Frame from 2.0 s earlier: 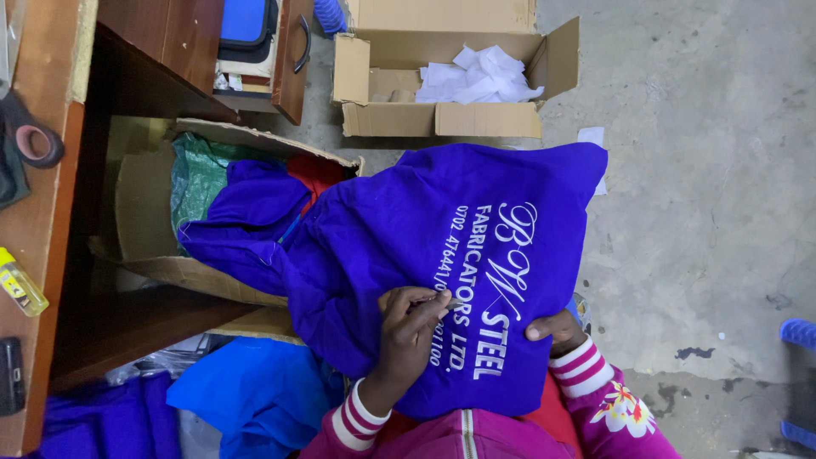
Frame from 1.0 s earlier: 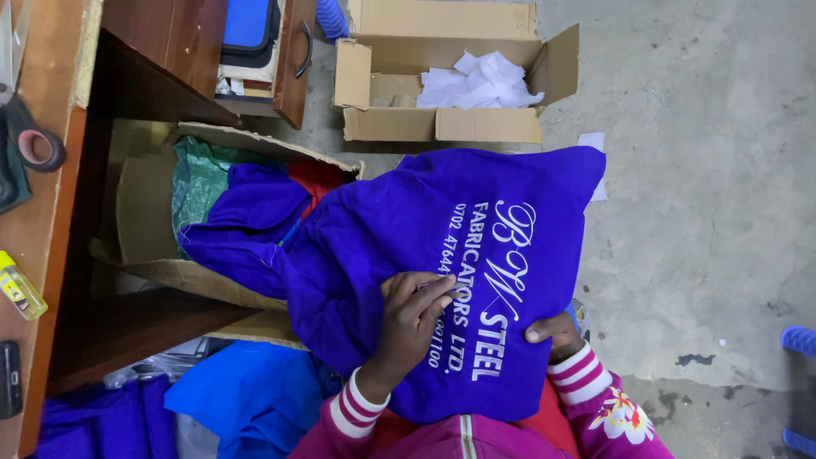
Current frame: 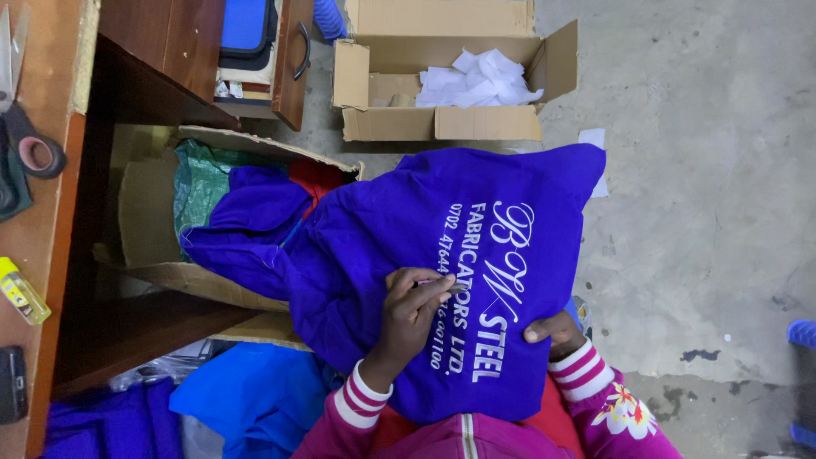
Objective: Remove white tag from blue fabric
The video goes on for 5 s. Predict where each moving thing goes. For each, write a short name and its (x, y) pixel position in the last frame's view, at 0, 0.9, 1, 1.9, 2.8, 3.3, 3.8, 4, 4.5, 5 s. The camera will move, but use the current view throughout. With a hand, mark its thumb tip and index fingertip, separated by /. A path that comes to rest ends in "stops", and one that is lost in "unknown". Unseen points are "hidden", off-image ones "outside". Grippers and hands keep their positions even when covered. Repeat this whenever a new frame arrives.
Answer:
small metal thread snips: (455, 287) (456, 289) (456, 289) (455, 285) (457, 285) (481, 295) (487, 294) (482, 298) (495, 276) (500, 276)
left hand: (448, 298)/(456, 283) (452, 302)/(459, 286) (451, 302)/(461, 287) (452, 302)/(460, 284) (453, 298)/(459, 282) (473, 308)/(484, 290) (479, 308)/(490, 289) (476, 312)/(487, 296) (490, 292)/(498, 273) (494, 289)/(501, 275)
right hand: (529, 343)/(506, 309) (529, 342)/(504, 308) (528, 343)/(503, 306) (530, 344)/(504, 307) (527, 337)/(505, 296) (531, 325)/(508, 285) (533, 325)/(513, 280) (534, 326)/(514, 283) (526, 321)/(515, 277) (531, 319)/(520, 276)

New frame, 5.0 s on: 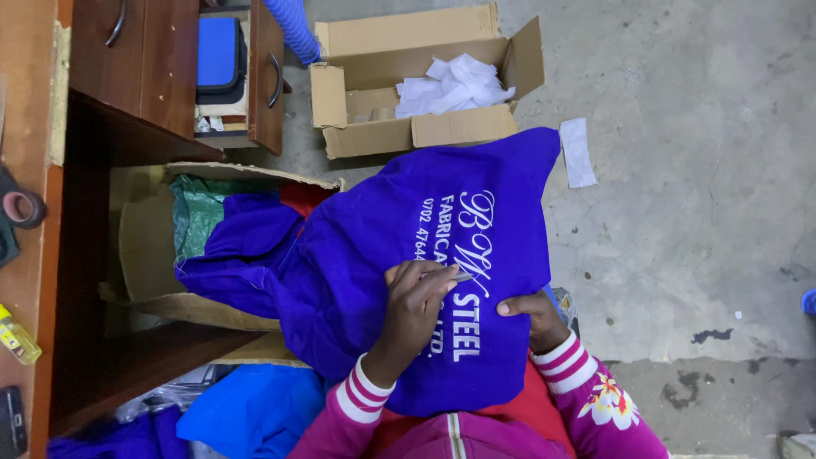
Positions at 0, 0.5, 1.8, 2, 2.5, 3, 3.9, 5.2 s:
small metal thread snips: (458, 275) (458, 262) (468, 244) (470, 244) (466, 238) (461, 291) (462, 325) (461, 323)
left hand: (454, 289)/(459, 274) (456, 278)/(459, 258) (466, 258)/(472, 238) (467, 255)/(474, 240) (464, 248)/(469, 235) (451, 309)/(460, 285) (457, 344)/(462, 321) (454, 337)/(463, 322)
right hand: (498, 314)/(485, 272) (496, 318)/(487, 272) (505, 330)/(486, 291) (502, 331)/(485, 290) (501, 330)/(483, 289) (493, 317)/(479, 281) (499, 327)/(485, 295) (499, 325)/(481, 291)

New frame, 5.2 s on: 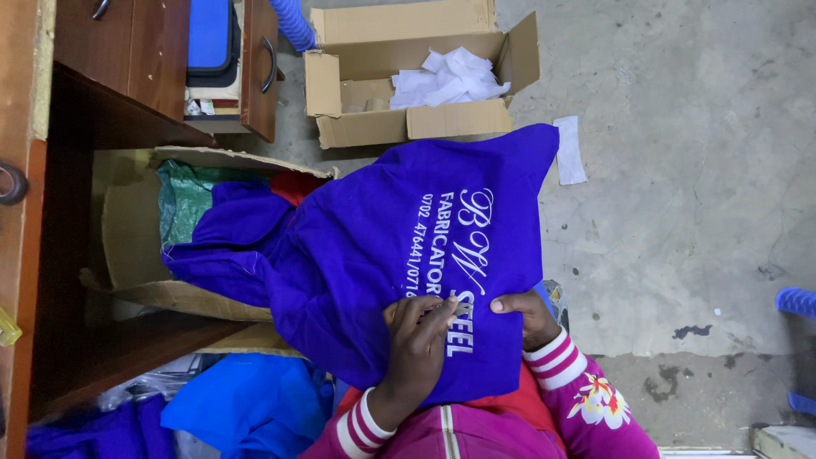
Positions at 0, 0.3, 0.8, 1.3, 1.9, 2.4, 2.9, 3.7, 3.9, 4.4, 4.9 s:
small metal thread snips: (456, 307) (462, 310) (460, 306) (447, 320) (451, 324) (449, 319) (452, 317) (426, 341) stops
left hand: (449, 321)/(458, 306) (456, 322)/(464, 306) (454, 316)/(462, 304) (446, 332)/(450, 315) (448, 335)/(453, 317) (443, 329)/(448, 316) (444, 326)/(454, 317) (419, 360)/(422, 338) (423, 360)/(426, 340) (422, 360)/(424, 339) (433, 355)/(432, 337)
right hand: (492, 312)/(475, 279) (493, 311)/(475, 281) (491, 313)/(478, 277) (496, 304)/(476, 278) (497, 301)/(473, 282) (495, 301)/(473, 278) (497, 299)/(474, 277) (521, 288)/(473, 283) (488, 332)/(458, 294) (491, 318)/(468, 286) (493, 319)/(468, 285)

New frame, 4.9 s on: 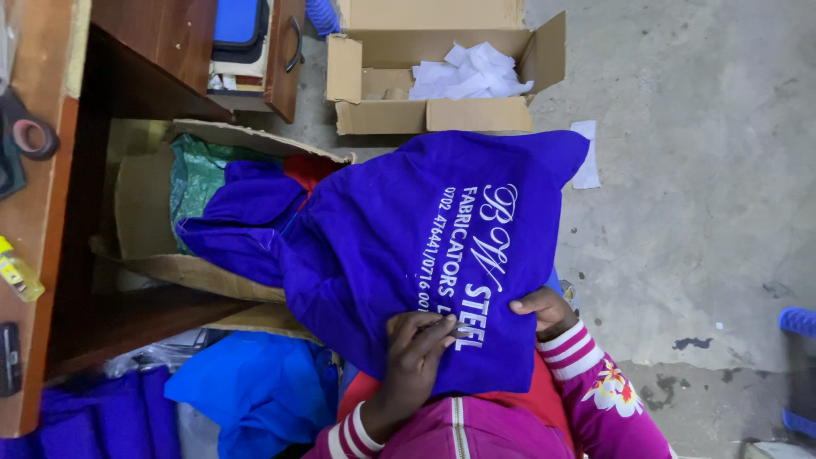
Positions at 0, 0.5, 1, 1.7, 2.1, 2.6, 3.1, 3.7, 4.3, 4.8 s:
blue garment with white embroidered lettering: (413, 249) (414, 247) (413, 248) (413, 244) (414, 242) (413, 243) (416, 245) (408, 229) (419, 223) (423, 223)
small metal thread snips: (454, 328) (449, 322) (449, 321) (469, 341) (482, 343) (472, 332) (458, 313) (458, 310) (425, 240) (433, 247)
left hand: (453, 341)/(454, 323) (441, 330)/(448, 319) (441, 330)/(447, 320) (465, 357)/(471, 339) (476, 357)/(484, 338) (449, 346)/(474, 332) (450, 328)/(457, 310) (454, 324)/(460, 310) (430, 259)/(425, 231) (431, 260)/(435, 243)
right hand: (512, 312)/(487, 277) (512, 311)/(488, 279) (514, 309)/(490, 277) (508, 300)/(485, 280) (505, 298)/(483, 290) (505, 300)/(481, 284) (510, 311)/(490, 283) (448, 243)/(442, 227) (456, 246)/(454, 235) (469, 245)/(460, 229)

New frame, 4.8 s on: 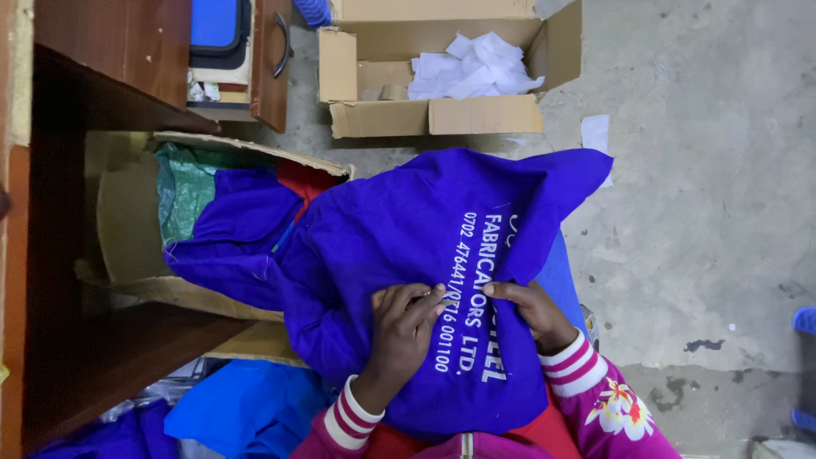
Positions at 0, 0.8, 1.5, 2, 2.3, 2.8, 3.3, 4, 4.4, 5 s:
left hand: (442, 312)/(446, 295) (449, 313)/(452, 293) (446, 311)/(450, 292) (445, 306)/(448, 289) (448, 306)/(452, 292) (438, 301)/(440, 284) (439, 303)/(443, 285) (439, 297)/(442, 281) (436, 296)/(442, 282) (450, 299)/(451, 281)
right hand: (484, 295)/(472, 269) (476, 295)/(480, 286) (477, 298)/(481, 289) (476, 299)/(476, 287) (481, 296)/(479, 279) (478, 304)/(475, 284) (478, 304)/(474, 286) (482, 304)/(475, 285) (479, 306)/(471, 287) (482, 300)/(477, 269)

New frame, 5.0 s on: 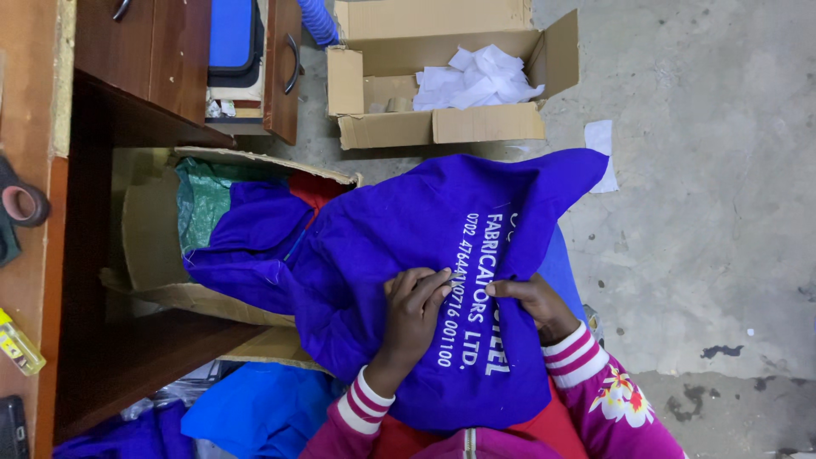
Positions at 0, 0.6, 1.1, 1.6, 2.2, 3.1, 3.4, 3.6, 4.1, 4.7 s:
small metal thread snips: (450, 280) (451, 279) (450, 275) (466, 288) (471, 283) (468, 283) (469, 281) (471, 281) (473, 271) (476, 270)
left hand: (450, 295)/(451, 277) (451, 293)/(454, 275) (451, 289)/(451, 272) (464, 301)/(466, 286) (466, 297)/(469, 281) (465, 294)/(470, 284) (467, 294)/(470, 278) (466, 293)/(472, 282) (472, 286)/(474, 269) (473, 284)/(477, 269)
right hand: (480, 295)/(476, 266) (480, 294)/(474, 269) (480, 296)/(475, 267) (497, 293)/(491, 275) (495, 292)/(487, 273) (492, 293)/(486, 270) (491, 295)/(486, 271) (493, 293)/(489, 269) stops

